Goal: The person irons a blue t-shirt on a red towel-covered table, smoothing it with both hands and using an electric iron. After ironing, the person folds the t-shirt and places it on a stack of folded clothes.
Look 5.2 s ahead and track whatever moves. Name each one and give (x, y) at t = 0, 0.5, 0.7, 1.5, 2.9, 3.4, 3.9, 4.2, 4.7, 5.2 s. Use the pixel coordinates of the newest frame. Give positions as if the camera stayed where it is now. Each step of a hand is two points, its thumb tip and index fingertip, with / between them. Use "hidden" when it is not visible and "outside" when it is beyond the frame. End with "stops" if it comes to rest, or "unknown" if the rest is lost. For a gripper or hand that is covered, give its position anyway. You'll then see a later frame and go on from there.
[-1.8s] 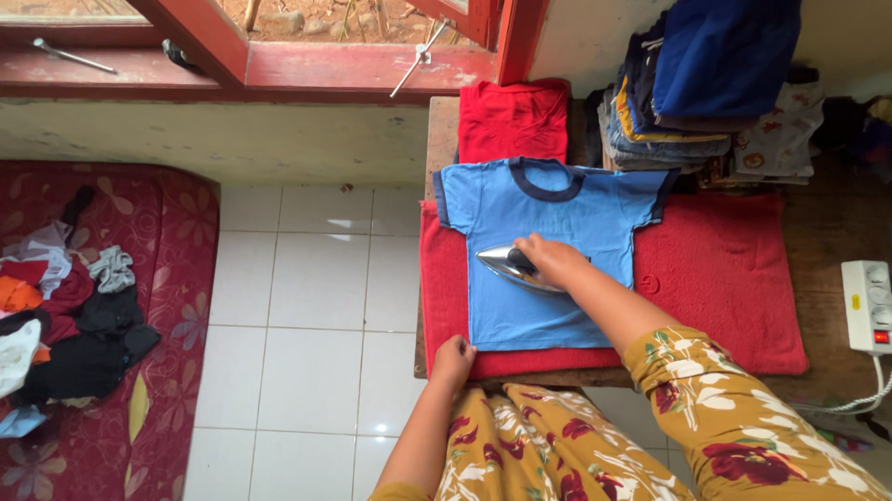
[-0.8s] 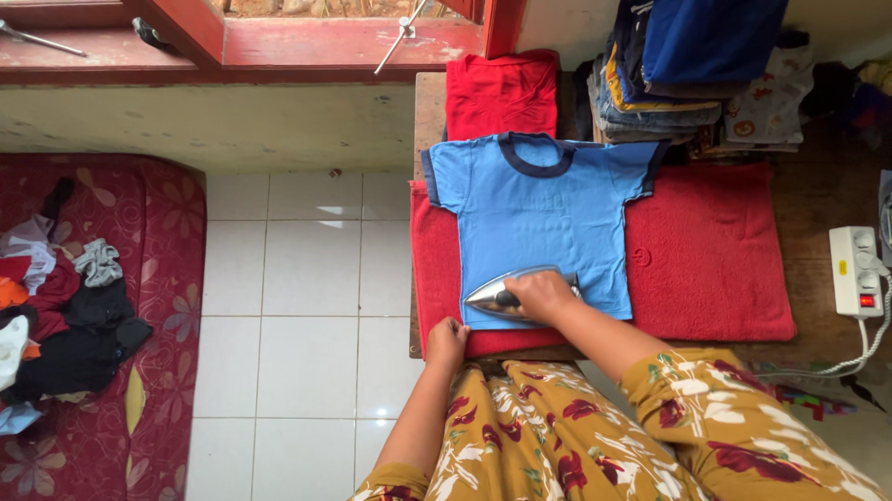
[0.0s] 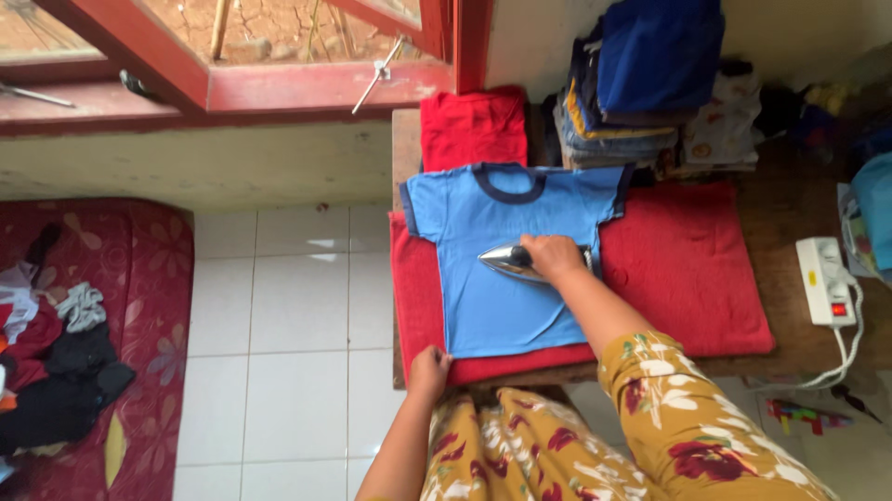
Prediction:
electric iron: (532, 262) (562, 313) (561, 270) (607, 323) (569, 284) (565, 290) (594, 282) (539, 300) (525, 291) (491, 258)
left hand: (450, 351)/(441, 357) (450, 350)/(441, 357) (449, 353)/(440, 359) (445, 350)/(436, 356) (486, 315)/(487, 282) (487, 313)/(488, 279) (477, 319)/(473, 284) (443, 328)/(402, 301) (446, 343)/(408, 299) (448, 351)/(408, 300)
right hand: (527, 254)/(527, 244) (560, 314)/(561, 303) (560, 265)/(561, 253) (615, 320)/(606, 312) (568, 271)/(587, 274) (567, 277)/(585, 279) (598, 283)/(610, 274) (517, 310)/(538, 291) (509, 305)/(520, 287) (485, 259)/(490, 249)

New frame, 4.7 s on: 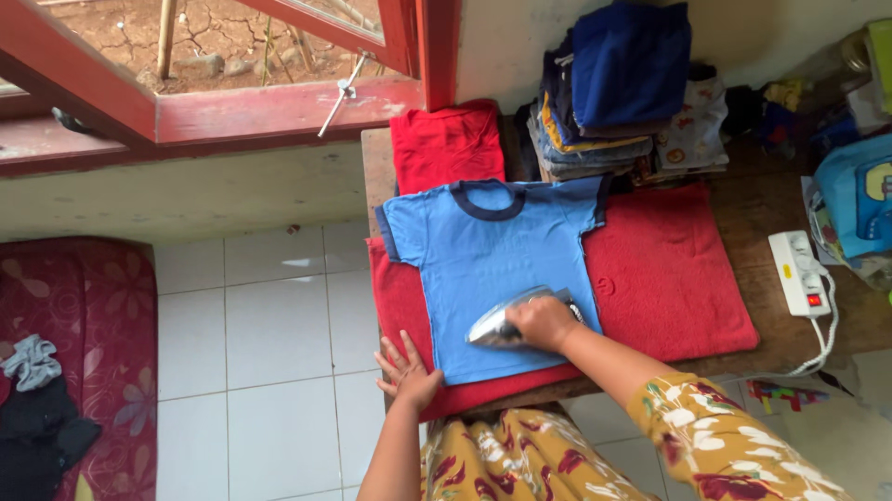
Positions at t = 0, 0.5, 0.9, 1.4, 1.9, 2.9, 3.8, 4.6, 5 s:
light blue t-shirt with navy collar: (502, 276) (502, 276) (502, 276) (502, 276) (502, 276) (509, 287) (516, 287) (538, 276) (622, 418)
electric iron: (521, 319) (484, 286) (473, 297) (458, 326) (457, 340) (609, 324) (703, 234) stops
left hand: (442, 376)/(400, 333) (446, 385)/(400, 335) (445, 384)/(401, 334) (424, 365)/(409, 332) (417, 356)/(408, 331) (534, 380)/(537, 364) (550, 356)/(548, 353) (603, 356)/(596, 347) outside
right hand: (506, 335)/(515, 315) (477, 287)/(482, 277) (463, 289)/(478, 277) (442, 302)/(457, 303) (442, 328)/(459, 325) (613, 300)/(623, 305) (708, 254)/(733, 239) (539, 352)/(530, 328) (598, 387)/(586, 353)

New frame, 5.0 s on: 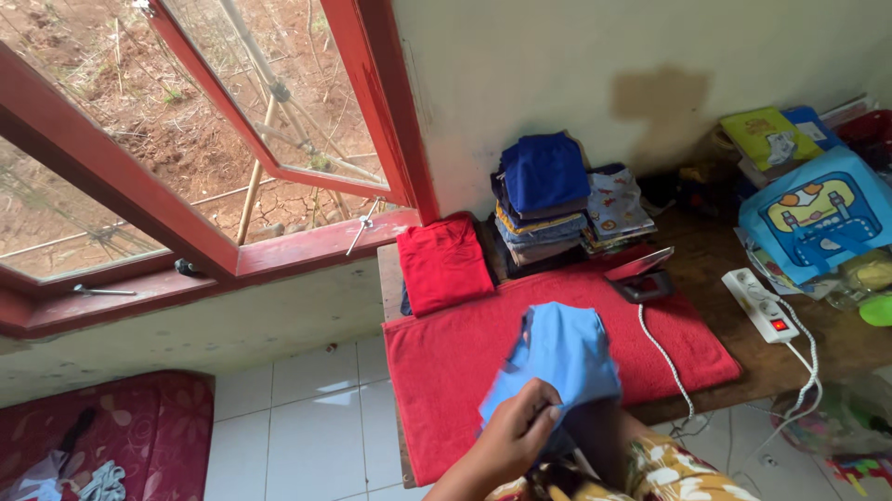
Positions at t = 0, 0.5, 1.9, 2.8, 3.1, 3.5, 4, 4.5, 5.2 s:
light blue t-shirt with navy collar: (555, 365) (535, 370) (506, 342) (540, 310) (587, 312) (606, 328) (554, 313) (534, 310) (538, 317)
left hand: (553, 409)/(551, 402) (527, 380)/(510, 375) (493, 372)/(488, 357) (559, 347)/(553, 328) (576, 346)/(569, 330) (516, 340)/(519, 340) (531, 320)/(532, 325) (474, 306)/(480, 301) (499, 317)/(503, 314)
right hand: (529, 339)/(519, 321) (497, 343)/(487, 330) (524, 328)/(520, 317) (565, 335)/(550, 273) (630, 317)/(630, 240) (692, 242)/(690, 218) (577, 354)/(567, 317) (618, 334)/(613, 328) (579, 352)/(575, 330)

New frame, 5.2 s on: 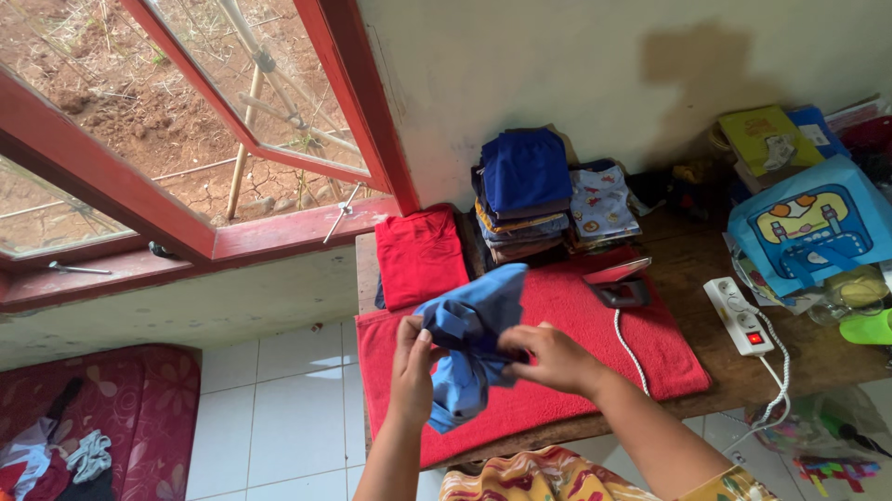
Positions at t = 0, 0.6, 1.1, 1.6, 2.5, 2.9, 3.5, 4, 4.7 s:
light blue t-shirt with navy collar: (467, 334) (551, 367) (479, 335) (460, 338) (516, 347) (483, 327) (458, 329) (468, 325) (480, 310)
left hand: (425, 334)/(431, 330) (525, 356)/(515, 332) (470, 300)/(481, 309) (428, 310)/(451, 299) (474, 334)/(492, 326) (424, 324)/(445, 305) (413, 311)/(411, 283) (419, 315)/(403, 283) (417, 322)/(395, 287)
right hand: (508, 371)/(506, 348) (520, 328)/(517, 326) (510, 363)/(523, 330) (541, 329)/(534, 319) (497, 345)/(489, 333) (566, 319)/(577, 295) (535, 326)/(522, 328) (541, 333)/(543, 270) (592, 291)/(575, 274)

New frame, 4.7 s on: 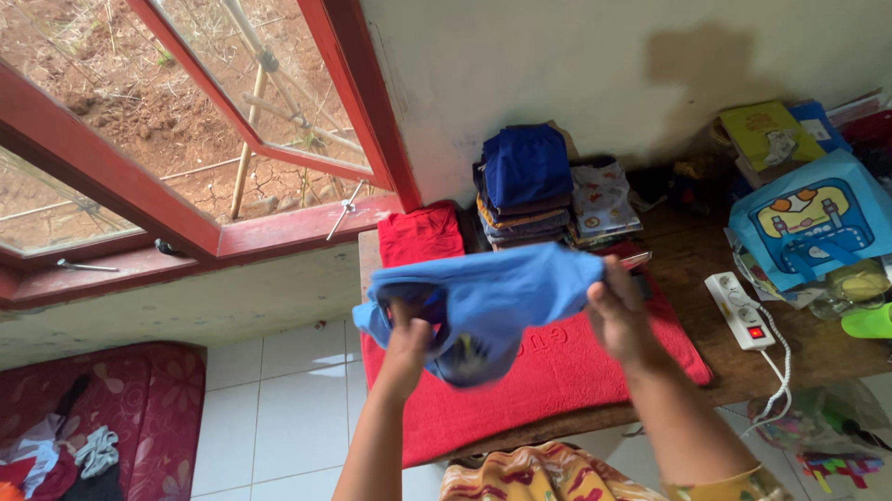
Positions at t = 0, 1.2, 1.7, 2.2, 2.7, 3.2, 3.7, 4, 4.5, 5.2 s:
light blue t-shirt with navy collar: (485, 303) (496, 322) (499, 319) (511, 311) (488, 327) (457, 312) (464, 223) (467, 370) (467, 286) (466, 355)
left hand: (423, 315)/(401, 280) (471, 385)/(482, 357) (474, 364)/(467, 364) (435, 343)/(429, 335) (373, 325)/(370, 330) (356, 296)/(356, 288) (377, 323)/(369, 334) (349, 319)/(356, 323) (339, 310)/(354, 302) (417, 410)/(416, 417)
right hand: (596, 284)/(579, 268) (579, 374)/(563, 365) (558, 361)/(559, 350) (607, 272)/(596, 261) (599, 286)/(593, 275) (571, 259)/(558, 248) (560, 308)/(540, 298) (591, 296)/(575, 299) (614, 280)/(589, 271) (552, 385)/(550, 389)

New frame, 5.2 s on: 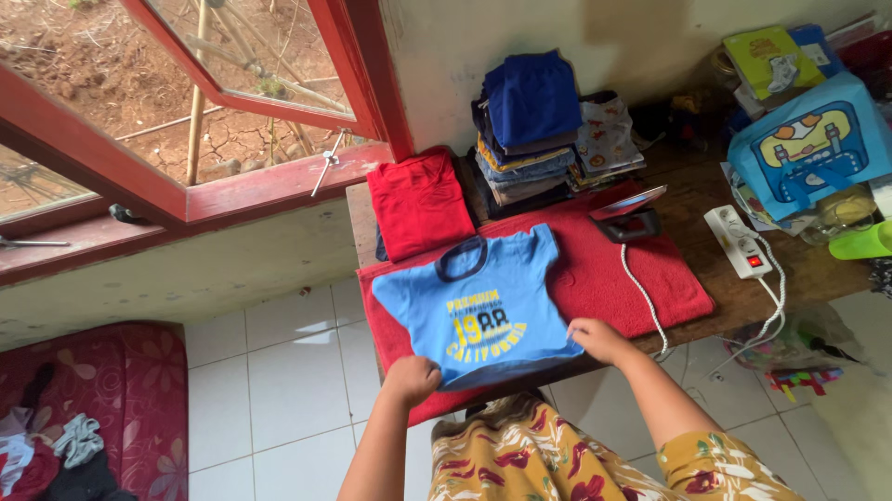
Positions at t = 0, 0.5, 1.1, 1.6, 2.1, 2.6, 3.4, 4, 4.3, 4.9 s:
light blue t-shirt with navy collar: (481, 313) (481, 320) (483, 301) (475, 300) (487, 292) (473, 305) (473, 316) (464, 321) stops
left hand: (436, 373)/(434, 380) (484, 334)/(478, 335) (524, 237)/(526, 225) (541, 233)/(540, 230) (511, 239)/(499, 236) (495, 255)/(494, 241) (379, 291)/(367, 290) (368, 292)/(362, 309) (359, 295)/(362, 300) (371, 306)/(362, 297)
right hand: (568, 335)/(565, 339) (556, 299)/(552, 293) (552, 281)/(559, 277) (551, 286)/(549, 284) (528, 258)/(522, 251) (519, 265)/(512, 238) (484, 256)/(481, 252) (435, 270)/(440, 275) (433, 273)/(428, 273) (431, 283)/(431, 274)

